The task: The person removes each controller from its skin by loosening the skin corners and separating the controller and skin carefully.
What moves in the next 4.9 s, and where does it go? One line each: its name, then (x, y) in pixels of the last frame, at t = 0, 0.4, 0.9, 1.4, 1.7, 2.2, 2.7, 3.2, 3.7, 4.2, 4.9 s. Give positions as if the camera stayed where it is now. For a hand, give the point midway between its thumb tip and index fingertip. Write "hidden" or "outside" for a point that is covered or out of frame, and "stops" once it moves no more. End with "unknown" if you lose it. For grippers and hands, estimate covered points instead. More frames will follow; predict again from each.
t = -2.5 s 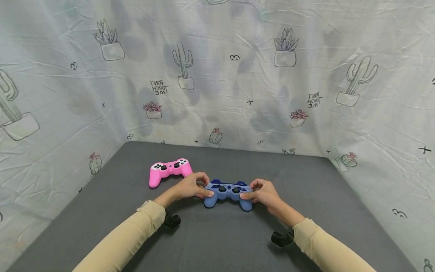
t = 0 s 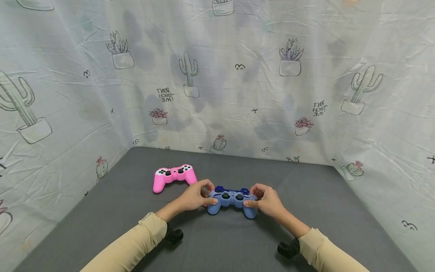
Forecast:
left hand: (213, 198) (213, 199) (214, 197) (217, 195) (221, 196) (221, 195) (224, 193) (227, 194) stops
right hand: (246, 201) (245, 202) (246, 202) (245, 201) (241, 192) (237, 192) (238, 191) (237, 191) (238, 193) (237, 198) (242, 196)

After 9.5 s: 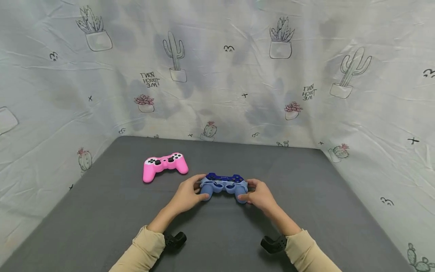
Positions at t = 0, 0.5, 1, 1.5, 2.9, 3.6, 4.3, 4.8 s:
left hand: (206, 186) (204, 190) (204, 191) (203, 193) stops
right hand: (241, 190) (241, 192) (242, 194) (242, 197) stops

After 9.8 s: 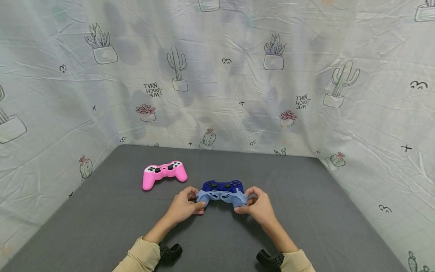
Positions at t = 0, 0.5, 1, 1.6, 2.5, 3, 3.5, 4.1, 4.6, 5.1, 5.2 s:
dark blue game controller: (222, 188) (222, 187) (223, 187) (221, 187) (222, 189) (211, 183) stops
light blue silicone controller skin: (222, 196) (222, 196) (223, 197) (221, 197) (221, 201) (220, 206) stops

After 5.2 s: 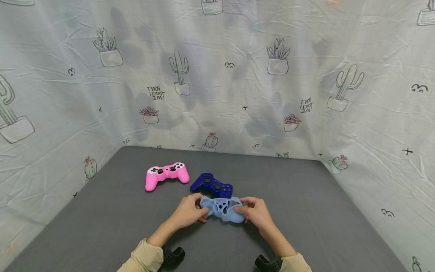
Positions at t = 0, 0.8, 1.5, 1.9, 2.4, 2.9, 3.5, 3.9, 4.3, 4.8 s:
light blue silicone controller skin: (222, 207) (228, 209) (226, 205) (224, 199) (224, 201) (223, 200) (223, 200) (230, 197) (240, 188) (249, 181)
left hand: (205, 210) (214, 210) (206, 202) (203, 198) (203, 198) (201, 197) (202, 198) (209, 198) (218, 192) (228, 186)
right hand: (234, 206) (237, 207) (238, 206) (239, 204) (240, 205) (240, 206) (240, 205) (247, 198) (257, 189) (266, 184)

